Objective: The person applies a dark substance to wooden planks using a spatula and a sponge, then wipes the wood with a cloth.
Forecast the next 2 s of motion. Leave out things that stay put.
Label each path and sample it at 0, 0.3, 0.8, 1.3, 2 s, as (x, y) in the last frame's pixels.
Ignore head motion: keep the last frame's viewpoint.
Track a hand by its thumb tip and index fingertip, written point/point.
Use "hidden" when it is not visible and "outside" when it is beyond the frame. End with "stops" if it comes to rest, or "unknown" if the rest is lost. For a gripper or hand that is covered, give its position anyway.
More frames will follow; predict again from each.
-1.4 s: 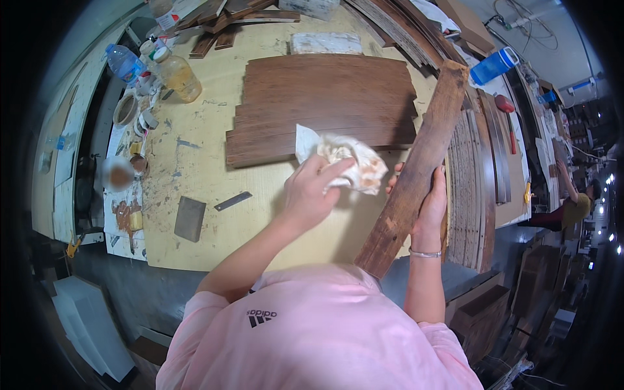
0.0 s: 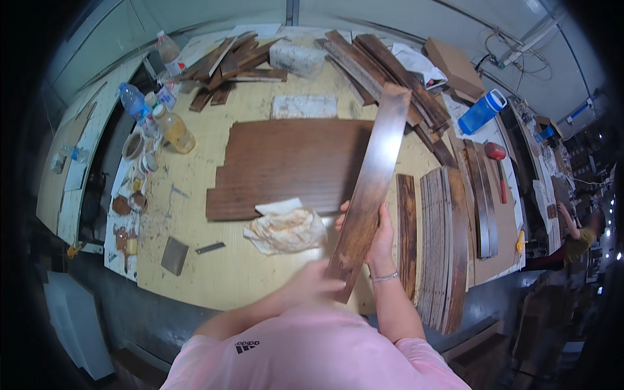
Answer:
long brown wooden plank: (371, 188) (334, 167) (349, 103) (371, 63) (377, 68)
left hand: (343, 281)/(349, 265) (336, 265)/(337, 250) (328, 274)/(330, 268) (327, 275)/(330, 270) (336, 263)/(335, 259)
right hand: (384, 202)/(349, 202) (352, 231)/(338, 231) (362, 181)/(377, 166) (395, 106)/(404, 97) (339, 218)/(333, 206)

